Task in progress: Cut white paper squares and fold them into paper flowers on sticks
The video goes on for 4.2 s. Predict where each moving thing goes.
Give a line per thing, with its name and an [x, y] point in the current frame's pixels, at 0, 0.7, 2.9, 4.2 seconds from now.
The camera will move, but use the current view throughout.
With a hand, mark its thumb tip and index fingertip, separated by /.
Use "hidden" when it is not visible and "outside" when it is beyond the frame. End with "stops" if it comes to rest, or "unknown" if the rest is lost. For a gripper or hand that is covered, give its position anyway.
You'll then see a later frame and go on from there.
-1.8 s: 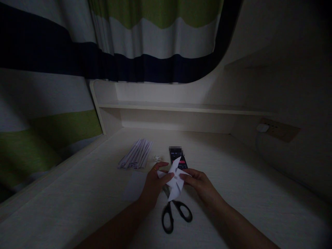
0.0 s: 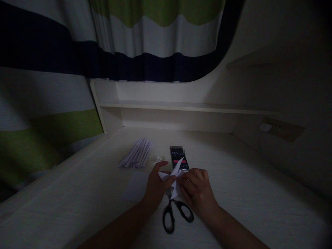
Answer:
white folded paper flower: [175, 176] [180, 172] [180, 172] [185, 166]
white paper stick: hidden hidden [139, 140] [147, 166]
left hand: [175, 177]/[168, 164] [139, 156]/[136, 154] [138, 151]/[141, 150] [150, 160]/[149, 162]
right hand: [179, 184]/[177, 183] [187, 176]/[184, 173] [188, 175]/[184, 174] [189, 170]/[189, 169]

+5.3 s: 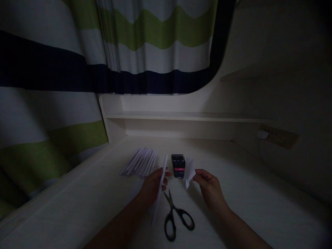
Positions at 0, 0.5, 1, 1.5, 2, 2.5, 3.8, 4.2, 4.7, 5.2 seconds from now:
white folded paper flower: [189, 173] [198, 168] [187, 174] [183, 177] [183, 181] [182, 185] [181, 185] [182, 185] [179, 183] [179, 183]
white paper stick: [160, 190] [160, 196] [159, 202] [162, 205] [163, 205] [163, 206] [163, 212] stops
left hand: [164, 170]/[168, 169] [165, 171]/[169, 174] [167, 170]/[175, 176] [174, 176]/[176, 185] [177, 179]/[175, 187] [176, 175]/[177, 183] [179, 180]/[176, 185] [180, 181]/[176, 187] [177, 179]/[175, 185] [176, 180]/[175, 186]
right hand: [192, 175]/[193, 173] [197, 172]/[198, 171] [189, 179]/[189, 178] [187, 183]/[186, 184] [188, 184]/[186, 184] [189, 190]/[184, 186] [189, 189]/[185, 190] [187, 189]/[186, 193] [182, 188]/[184, 183] [187, 188]/[183, 185]

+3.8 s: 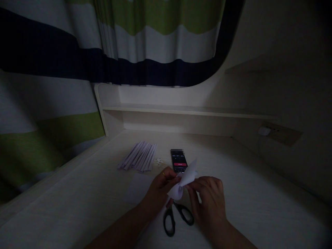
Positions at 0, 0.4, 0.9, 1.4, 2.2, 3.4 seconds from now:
white folded paper flower: [183, 182] [183, 182] [180, 180] [179, 180] [181, 182] [165, 163]
white paper stick: [163, 210] [163, 210] [163, 210] [163, 210] [162, 211] [155, 199]
left hand: [180, 176]/[177, 182] [181, 177]/[177, 183] [179, 175]/[175, 182] [177, 176]/[176, 182] [179, 177]/[177, 182] [166, 165]/[164, 175]
right hand: [191, 186]/[186, 187] [189, 186]/[188, 190] [184, 185]/[185, 180] [189, 185]/[184, 182] [189, 183]/[188, 186] [186, 195]/[183, 199]

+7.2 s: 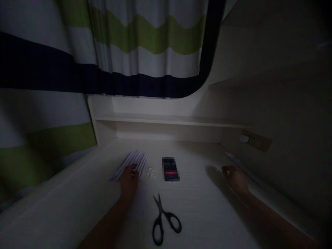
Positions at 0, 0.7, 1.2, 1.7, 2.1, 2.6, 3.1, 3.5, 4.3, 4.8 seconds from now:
black-handled scissors: [163, 216] [163, 216] [165, 215] [172, 208] stops
white paper square: [134, 201] [134, 201] [134, 201] [133, 207] [132, 204] [128, 192] [165, 187] [172, 184] [175, 193] [174, 185]
left hand: [136, 171]/[137, 166] [140, 178]/[139, 176] [146, 188]/[145, 184] [147, 199]/[143, 190] [142, 189]/[142, 193] [136, 173]/[135, 178] [156, 178]/[155, 183] [161, 185]/[157, 177] [167, 190]/[167, 195] [165, 187]/[165, 193]
right hand: [217, 167]/[216, 171] [166, 199]/[166, 203] [163, 223]/[161, 222] [170, 214]/[168, 217] [169, 214]/[166, 216] [168, 206]/[167, 213] [174, 191]/[175, 179] [181, 188]/[179, 190] [190, 190]/[183, 186] [184, 185]/[185, 191]

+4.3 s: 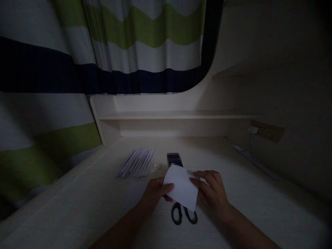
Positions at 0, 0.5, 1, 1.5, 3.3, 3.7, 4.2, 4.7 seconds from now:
black-handled scissors: [182, 206] [182, 206] [182, 206] [182, 206] [176, 184] [175, 198] [173, 193] [183, 182]
white paper square: [182, 186] [180, 179] [177, 186] [178, 188] [156, 169] [171, 175] [162, 169] [162, 168]
left hand: [173, 185]/[174, 190] [171, 182]/[171, 188] [175, 188]/[176, 189] [175, 188]/[174, 193] [158, 173]/[161, 173] [171, 176]/[179, 178] [165, 173]/[174, 179] [166, 176]/[167, 175]
right hand: [197, 184]/[190, 180] [190, 179]/[192, 185] [191, 184]/[188, 188] [190, 184]/[193, 193] [184, 186]/[186, 185] [177, 188]/[179, 189] [177, 193]/[176, 196] [181, 190]/[180, 180]

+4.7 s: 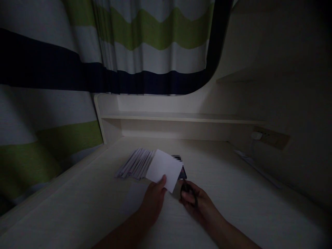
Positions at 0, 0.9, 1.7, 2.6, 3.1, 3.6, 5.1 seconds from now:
black-handled scissors: [186, 186] [205, 179] [183, 196] stops
white paper square: [164, 170] [181, 179] [159, 162] [162, 163] [162, 163] [162, 163] [165, 166]
left hand: [168, 178]/[169, 178] [183, 195]/[182, 206] [165, 175]/[169, 181] [168, 178]/[172, 184] [169, 178]/[172, 184] [168, 177]/[173, 185] [171, 180]/[176, 186]
right hand: [183, 194]/[182, 183] [196, 180]/[200, 174] [178, 205]/[177, 199] [177, 205]/[177, 201] [177, 205]/[176, 200] [176, 204]/[177, 201] [176, 203]/[179, 201]

